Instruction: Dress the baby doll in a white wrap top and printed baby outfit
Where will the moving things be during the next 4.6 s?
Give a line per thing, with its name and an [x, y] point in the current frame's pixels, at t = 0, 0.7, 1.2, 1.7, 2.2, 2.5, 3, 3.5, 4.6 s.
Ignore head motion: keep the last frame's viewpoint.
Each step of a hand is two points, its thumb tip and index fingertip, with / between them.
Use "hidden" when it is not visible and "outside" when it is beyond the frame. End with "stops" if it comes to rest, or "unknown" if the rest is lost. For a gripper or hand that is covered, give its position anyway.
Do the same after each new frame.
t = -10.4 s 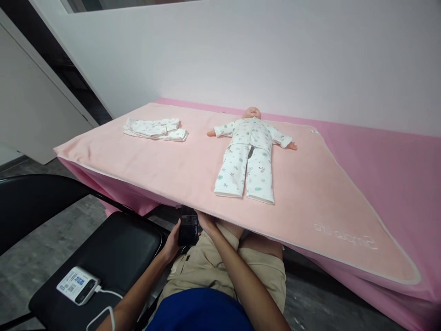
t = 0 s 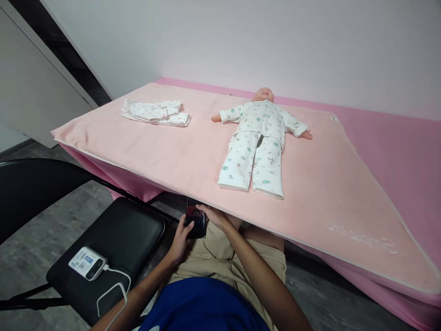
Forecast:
left hand: [193, 220]/[193, 212] [191, 217]/[194, 212] [189, 216]/[194, 214] [185, 220]/[194, 212] [187, 219]/[192, 211] [188, 221]/[192, 210] [190, 224]/[190, 210] [202, 232]/[193, 208] [197, 227]/[191, 209]
right hand: [197, 203]/[197, 208] [198, 201]/[199, 208] [198, 200]/[196, 197] [199, 199]/[197, 202] [198, 199]/[197, 198] [199, 198]/[197, 196] stops

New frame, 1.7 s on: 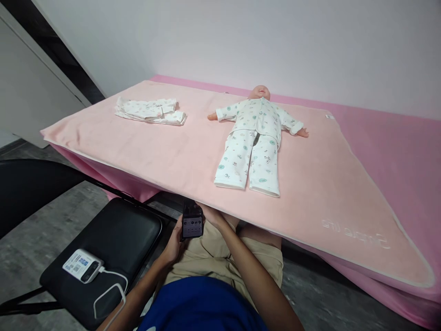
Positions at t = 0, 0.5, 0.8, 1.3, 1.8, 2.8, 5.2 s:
left hand: [182, 220]/[191, 212] [184, 219]/[189, 211] [184, 221]/[189, 210] [186, 223]/[186, 210] [199, 232]/[190, 208] [194, 227]/[188, 208] [182, 223]/[185, 213]

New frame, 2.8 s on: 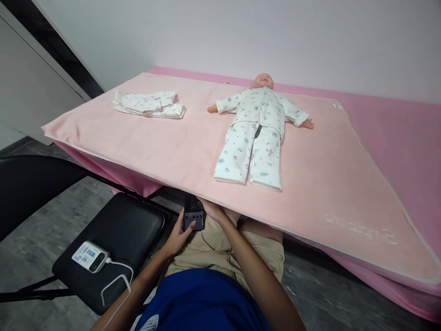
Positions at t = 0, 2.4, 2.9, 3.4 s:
left hand: [195, 221]/[189, 203] [184, 217]/[187, 208] [186, 217]/[190, 206] [197, 222]/[189, 208]

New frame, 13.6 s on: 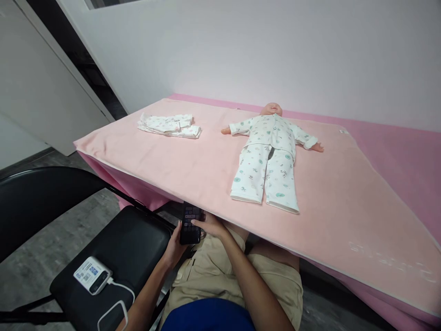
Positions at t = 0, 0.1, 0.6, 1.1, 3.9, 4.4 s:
black smartphone: [191, 223] [190, 223] [192, 223] [191, 223] [148, 218] hidden
right hand: [191, 221]/[192, 214] [191, 221]/[193, 214] [192, 221]/[193, 213] [192, 221]/[193, 214] [277, 123]/[280, 128] [278, 126]/[278, 132]

